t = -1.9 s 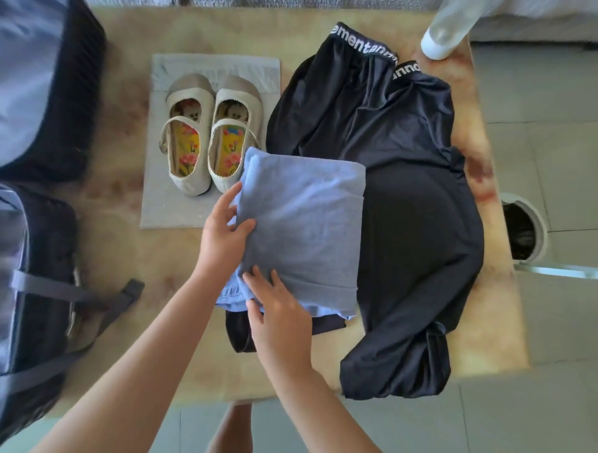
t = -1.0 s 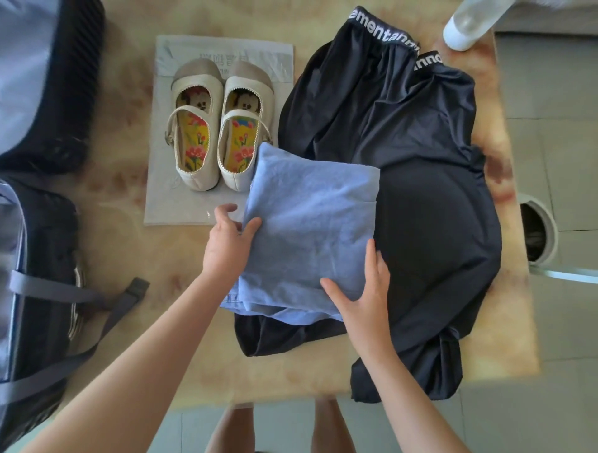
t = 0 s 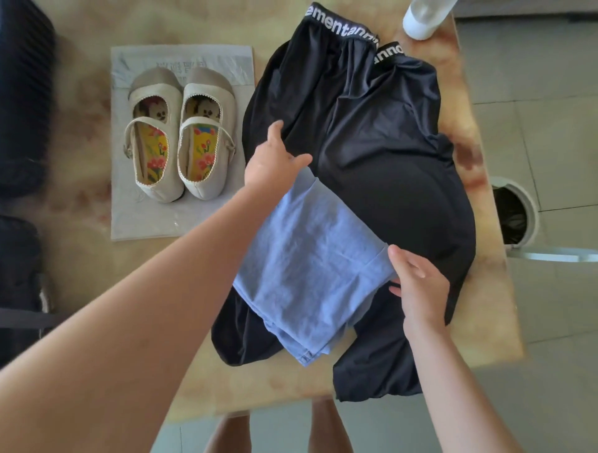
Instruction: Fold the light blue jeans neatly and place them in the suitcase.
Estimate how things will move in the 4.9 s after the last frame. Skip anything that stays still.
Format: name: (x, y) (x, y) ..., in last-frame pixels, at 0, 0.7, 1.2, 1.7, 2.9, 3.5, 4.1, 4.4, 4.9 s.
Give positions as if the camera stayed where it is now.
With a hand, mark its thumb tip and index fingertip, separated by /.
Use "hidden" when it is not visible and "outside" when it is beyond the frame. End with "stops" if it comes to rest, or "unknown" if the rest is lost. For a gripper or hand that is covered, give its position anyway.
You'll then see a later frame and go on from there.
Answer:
light blue jeans: (308, 266) (300, 256) (297, 255) (304, 256) (306, 255) (300, 271) (34, 276) outside (24, 295)
left hand: (307, 154)/(277, 122) (278, 152)/(252, 113) (272, 174)/(245, 149) (273, 160)/(254, 117) (258, 246)/(266, 192) (242, 262)/(237, 207) outside outside outside
right hand: (393, 248)/(394, 249) (375, 245)/(380, 251) (392, 243)/(400, 278) (414, 262)/(406, 270) (317, 311)/(359, 272) (323, 320)/(342, 279) outside outside outside

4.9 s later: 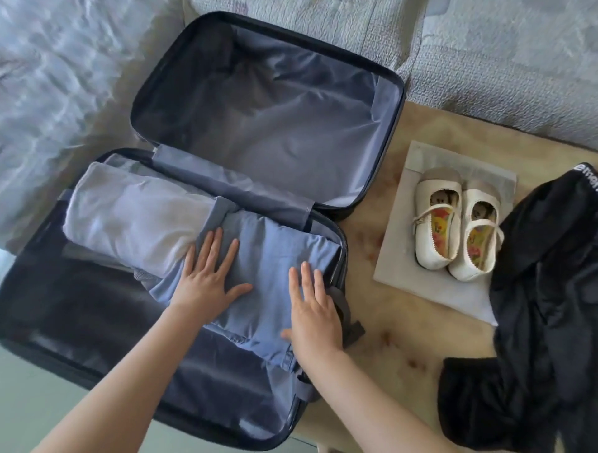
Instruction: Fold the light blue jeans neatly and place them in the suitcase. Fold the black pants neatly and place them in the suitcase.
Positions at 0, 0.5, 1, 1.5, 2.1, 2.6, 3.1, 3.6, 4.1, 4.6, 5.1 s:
light blue jeans: (260, 280) (227, 270) stops
black pants with lettered waistband: (551, 318) (551, 318) (551, 318) (560, 337) (585, 372) (557, 399) (565, 417) (562, 426) (549, 421) (433, 393) (419, 367)
left hand: (251, 279)/(234, 234) (288, 268)/(291, 248) (440, 349)/(446, 326) (499, 343)/(472, 323) outside (526, 334)/(479, 311) (562, 392)/(551, 358) (499, 347)/(498, 340) (406, 367)/(418, 368) (273, 377)/(270, 370) (363, 340)/(368, 309)
right hand: (284, 316)/(295, 259) (325, 292)/(342, 244) (490, 365)/(520, 343) (509, 418)/(492, 382) (570, 363)/outside (546, 445)/(537, 409) outside (565, 318)/(564, 307) (485, 289)/(495, 280) (350, 215)/(358, 209) (429, 297)/(435, 267)

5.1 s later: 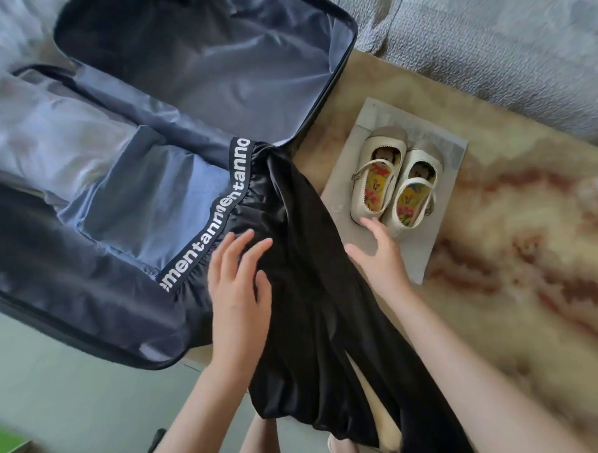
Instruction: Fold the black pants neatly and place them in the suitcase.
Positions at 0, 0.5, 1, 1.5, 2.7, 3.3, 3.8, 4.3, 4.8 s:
black pants with lettered waistband: (308, 299) (284, 289) (309, 270) (324, 272) (386, 287) (378, 285) (374, 296) stops
left hand: (259, 271)/(266, 240) (346, 298)/(364, 276) (397, 243)/(398, 232) (403, 307)/(420, 298) (466, 349)/(470, 313) (429, 307)/(438, 290) (360, 239)/(362, 225) (362, 238)/(362, 233) (355, 212)/(348, 211)
right hand: (345, 244)/(358, 217) (397, 359)/(400, 355) (494, 264)/(484, 265) (463, 371)/(497, 363) (531, 356)/(564, 329) (550, 319)/(559, 301) (499, 289)/(505, 280) (516, 288)/(520, 286) (525, 276)/(522, 273)

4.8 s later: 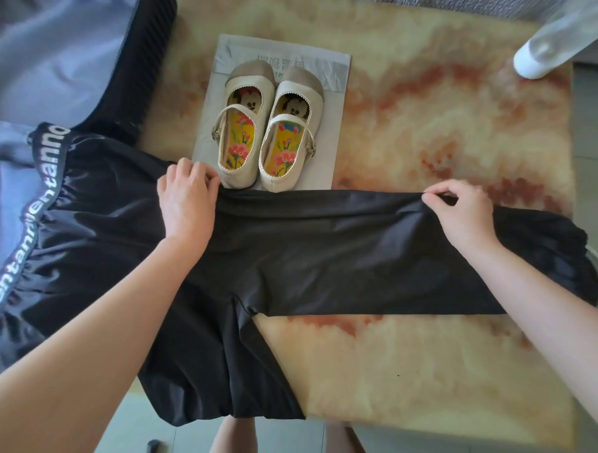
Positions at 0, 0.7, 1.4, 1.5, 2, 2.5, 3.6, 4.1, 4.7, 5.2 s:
black pants with lettered waistband: (248, 266) (245, 265) (249, 262) (238, 270) (257, 280) (291, 286) (334, 296) (339, 290) (359, 292) (363, 295)
left hand: (211, 177)/(208, 178) (260, 392)/(271, 374) (279, 290)/(281, 286) (289, 296)/(293, 281) (347, 349)/(360, 309) (375, 320)/(377, 319) (417, 314)/(416, 315) (440, 325)/(437, 322) (449, 306)/(452, 286) (448, 303)/(451, 293)
right hand: (428, 195)/(425, 193) (328, 370)/(328, 365) (369, 318)/(376, 327) (371, 299)/(373, 300) (416, 409)/(425, 406) (506, 388)/(508, 397) (574, 422)/(580, 423) (531, 368)/(536, 376) (581, 369)/(567, 384) (563, 386)/(586, 418)

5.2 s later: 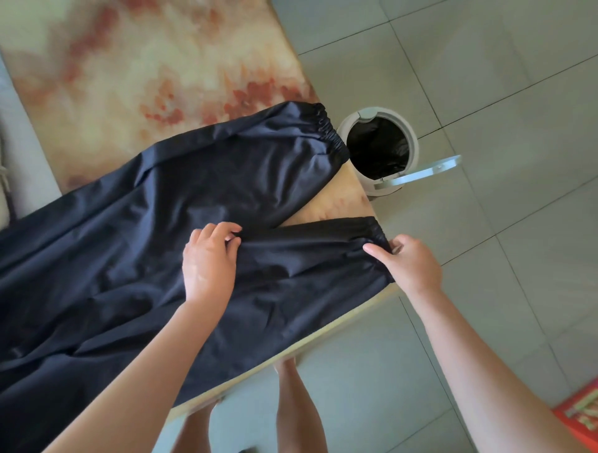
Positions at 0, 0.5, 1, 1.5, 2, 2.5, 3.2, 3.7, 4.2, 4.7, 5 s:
black pants with lettered waistband: (136, 285) (124, 290) (69, 324) (69, 324) (69, 324) (45, 339) outside outside outside outside outside
left hand: (236, 238)/(236, 227) (266, 323)/(266, 272) (210, 370)/(194, 321) (108, 419)/(85, 381) outside outside outside outside outside outside outside
right hand: (365, 244)/(391, 258) (373, 223)/(382, 224) (284, 317)/(297, 257) (127, 383)/(112, 335) outside outside outside outside outside outside outside

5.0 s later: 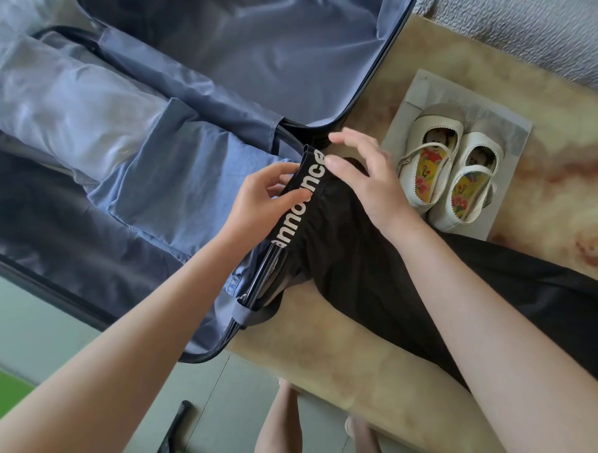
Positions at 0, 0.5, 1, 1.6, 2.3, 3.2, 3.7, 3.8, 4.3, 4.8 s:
black pants with lettered waistband: (397, 285) (388, 285) (396, 296) (416, 285) (414, 293) (407, 281) (381, 273) (399, 277) (475, 320) (467, 307)
left hand: (308, 190)/(309, 171) (277, 220)/(268, 188) (237, 211)/(216, 193) (371, 254)/(388, 231) (385, 227)/(380, 228) (363, 208)/(373, 190) (478, 321)/(504, 305) (501, 318)/(524, 298) (531, 281)/(526, 273) (504, 254)/(502, 238)
right hand: (325, 160)/(325, 143) (289, 153)/(292, 145) (311, 170)/(313, 158) (395, 329)/(411, 308) (491, 310)/(482, 309) (478, 286)/(495, 261) (553, 430)/(580, 409) (578, 437)/outside outside outside

